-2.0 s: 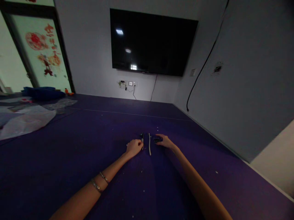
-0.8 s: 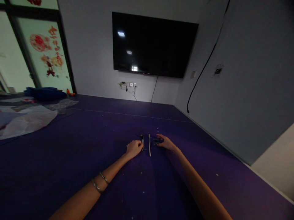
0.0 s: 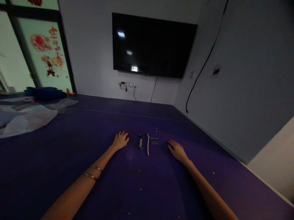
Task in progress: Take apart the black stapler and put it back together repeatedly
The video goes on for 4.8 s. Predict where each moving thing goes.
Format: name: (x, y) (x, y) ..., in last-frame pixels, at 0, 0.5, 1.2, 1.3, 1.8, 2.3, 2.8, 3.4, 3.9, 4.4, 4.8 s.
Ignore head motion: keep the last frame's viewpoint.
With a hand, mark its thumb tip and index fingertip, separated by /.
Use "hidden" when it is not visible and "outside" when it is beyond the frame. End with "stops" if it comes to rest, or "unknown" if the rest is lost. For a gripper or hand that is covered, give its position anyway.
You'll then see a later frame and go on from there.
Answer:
black and silver stapler body: (141, 142) (141, 142) (141, 142) (141, 142) (141, 143) (141, 141) (135, 142) (133, 145) stops

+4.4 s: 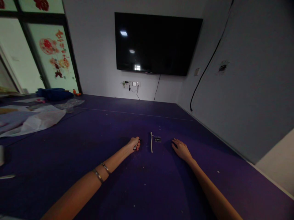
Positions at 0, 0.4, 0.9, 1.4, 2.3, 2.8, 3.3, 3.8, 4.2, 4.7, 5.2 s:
black and silver stapler body: (137, 144) (137, 144) (137, 143) (140, 132) (147, 133) (147, 132) (147, 133) stops
long curved white strip: (152, 142) (152, 142) (152, 142) (152, 142) (152, 142) (152, 142) (156, 133) (159, 127) (158, 130) stops
left hand: (139, 138)/(140, 141) (139, 139)/(140, 141) (140, 136)/(141, 139) (142, 127)/(145, 128) (151, 130)/(149, 127) (152, 130)/(148, 127) (151, 133)/(147, 130) (149, 134)/(146, 131) (150, 136)/(146, 132) stops

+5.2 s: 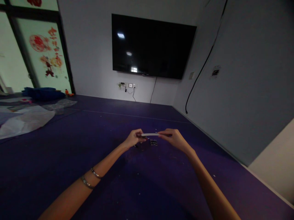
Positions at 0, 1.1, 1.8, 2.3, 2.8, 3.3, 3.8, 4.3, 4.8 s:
long curved white strip: (151, 134) (151, 135) (153, 136) (154, 135) (153, 138) (154, 136) (157, 138) stops
right hand: (160, 136)/(157, 134) (160, 137)/(157, 135) (161, 138)/(158, 136) (162, 138)/(159, 136) (162, 140)/(159, 138) (162, 139)/(160, 137) (165, 140)/(162, 138) stops

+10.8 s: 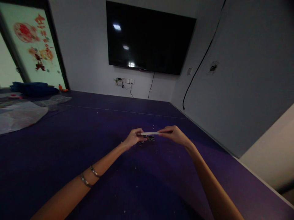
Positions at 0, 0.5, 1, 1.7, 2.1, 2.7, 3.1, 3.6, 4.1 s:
black and silver stapler body: (143, 137) (142, 138) (139, 133) (141, 133) stops
long curved white strip: (151, 133) (162, 117) (158, 135) (152, 139) (153, 140) (150, 143) (150, 143) (151, 142) (151, 139)
left hand: (147, 140)/(143, 136) (147, 135)/(144, 133) (140, 129)/(143, 132) (142, 133)/(144, 135) stops
right hand: (160, 134)/(157, 132) (167, 124)/(165, 119) (158, 140)/(157, 133) (153, 150)/(151, 139) (153, 150)/(151, 139) (151, 151)/(151, 140) (150, 151)/(150, 139) (150, 150)/(150, 138) (150, 148)/(150, 137)

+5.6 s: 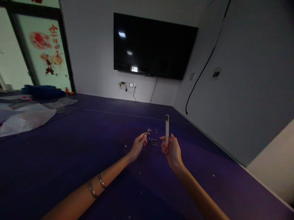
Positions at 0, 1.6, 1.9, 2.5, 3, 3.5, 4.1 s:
black and silver stapler body: (147, 135) (149, 142) (149, 141) (149, 140) (146, 140) stops
long curved white strip: (167, 130) hidden (158, 140) (161, 137) (156, 140) (153, 143) (149, 148)
left hand: (147, 135)/(150, 134) (150, 139)/(150, 146) (149, 140)/(148, 147) stops

